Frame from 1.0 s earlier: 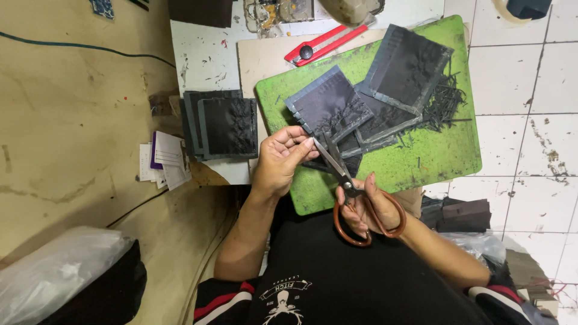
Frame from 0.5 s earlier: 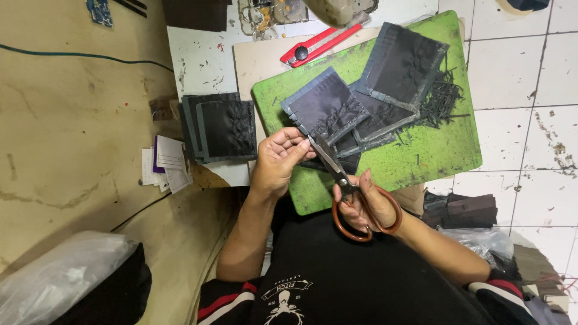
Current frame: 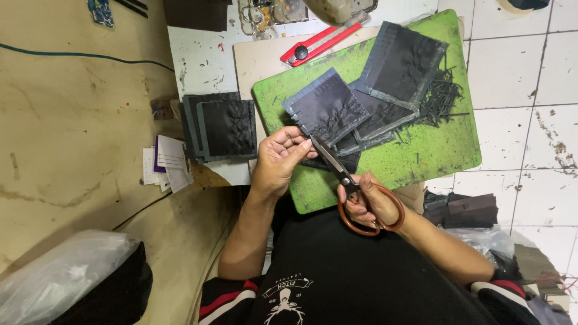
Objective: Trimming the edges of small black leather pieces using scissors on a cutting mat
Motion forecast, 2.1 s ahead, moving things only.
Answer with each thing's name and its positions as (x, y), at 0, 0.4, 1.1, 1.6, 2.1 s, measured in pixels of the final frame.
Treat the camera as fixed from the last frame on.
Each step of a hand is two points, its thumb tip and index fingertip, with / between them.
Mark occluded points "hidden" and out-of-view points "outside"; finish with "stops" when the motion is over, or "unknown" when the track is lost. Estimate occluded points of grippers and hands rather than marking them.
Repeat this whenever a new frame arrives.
black leather piece with grey edges: (326, 108) (327, 107) (326, 107) (337, 112) (339, 110)
left hand: (309, 142)/(308, 133) (300, 135)/(304, 128) (303, 127)/(305, 123) (307, 133)/(311, 129) (307, 134)/(312, 131)

